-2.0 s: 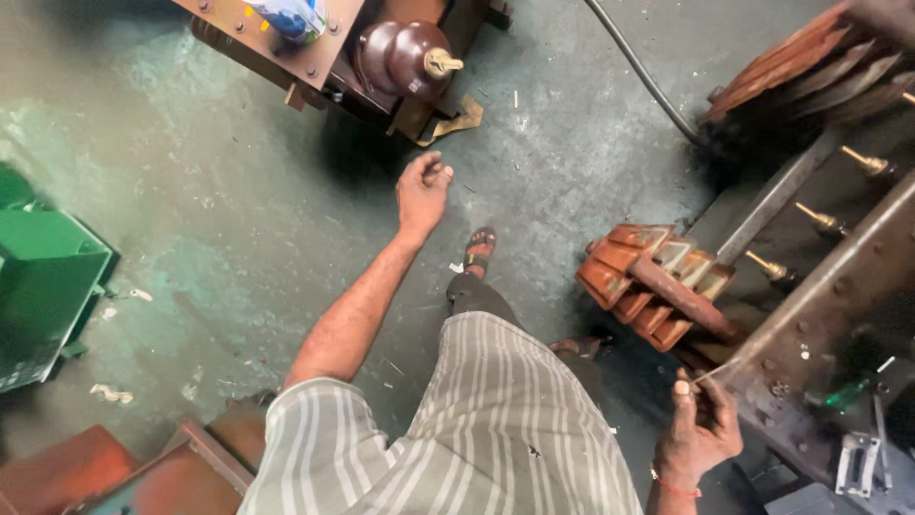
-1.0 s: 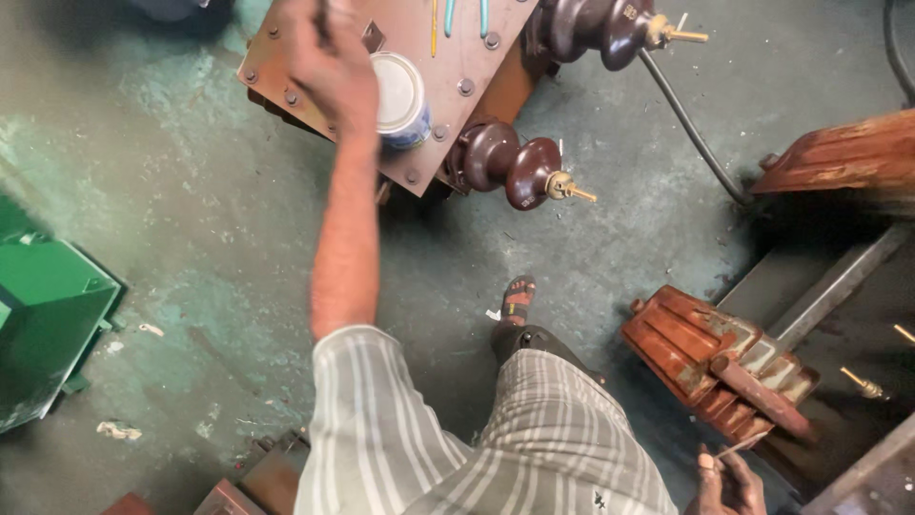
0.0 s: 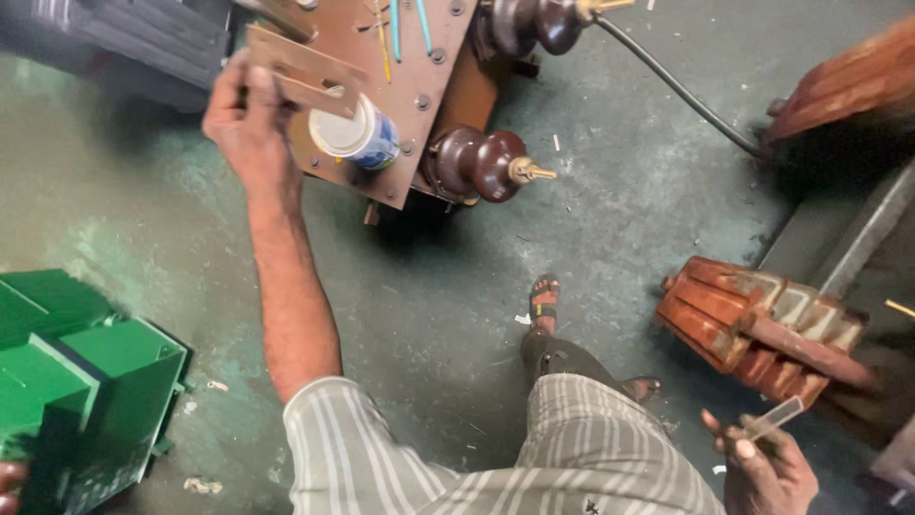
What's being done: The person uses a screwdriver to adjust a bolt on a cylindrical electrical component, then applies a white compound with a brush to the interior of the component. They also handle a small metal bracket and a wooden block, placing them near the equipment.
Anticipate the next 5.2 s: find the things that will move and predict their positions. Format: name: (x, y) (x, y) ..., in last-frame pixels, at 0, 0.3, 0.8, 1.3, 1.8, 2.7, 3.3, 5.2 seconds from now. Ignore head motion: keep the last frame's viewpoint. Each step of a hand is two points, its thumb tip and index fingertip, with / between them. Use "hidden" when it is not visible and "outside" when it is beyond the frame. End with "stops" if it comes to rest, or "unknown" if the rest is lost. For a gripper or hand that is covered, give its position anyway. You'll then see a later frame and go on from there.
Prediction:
brown slotted rectangular gasket: (303, 72) (710, 277) outside outside outside outside outside outside
small clear glass strip: (772, 419) outside outside outside outside outside outside outside
left hand: (259, 69)/(255, 45) (714, 271)/(709, 219) outside outside outside outside outside outside
right hand: (745, 444)/(745, 425) outside outside outside outside outside outside outside

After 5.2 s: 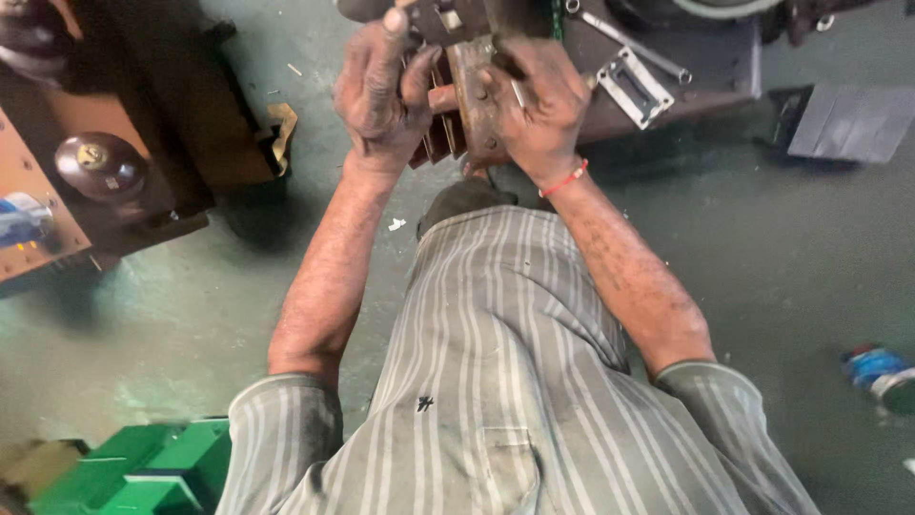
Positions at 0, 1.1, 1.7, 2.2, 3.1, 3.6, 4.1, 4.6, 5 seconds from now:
brown slotted rectangular gasket: (446, 17) hidden (417, 6) (453, 13) (492, 68) (512, 68) (485, 64) outside (499, 29)
left hand: (432, 39)/(394, 8) (428, 65)/(393, 45) (441, 107)/(409, 65) (452, 64)/(434, 66) (467, 93)/(449, 75) (492, 80)/(480, 65) (473, 66)/(468, 56) (491, 22)/outside (496, 41)/(498, 24)
right hand: (501, 71)/(509, 44) (501, 97)/(498, 80) (486, 97)/(506, 61) (497, 49)/(505, 31) (536, 74)/(521, 60) (554, 78)/(538, 73) (531, 48)/(528, 36) (525, 19)/(515, 10) (547, 31)/(544, 25)

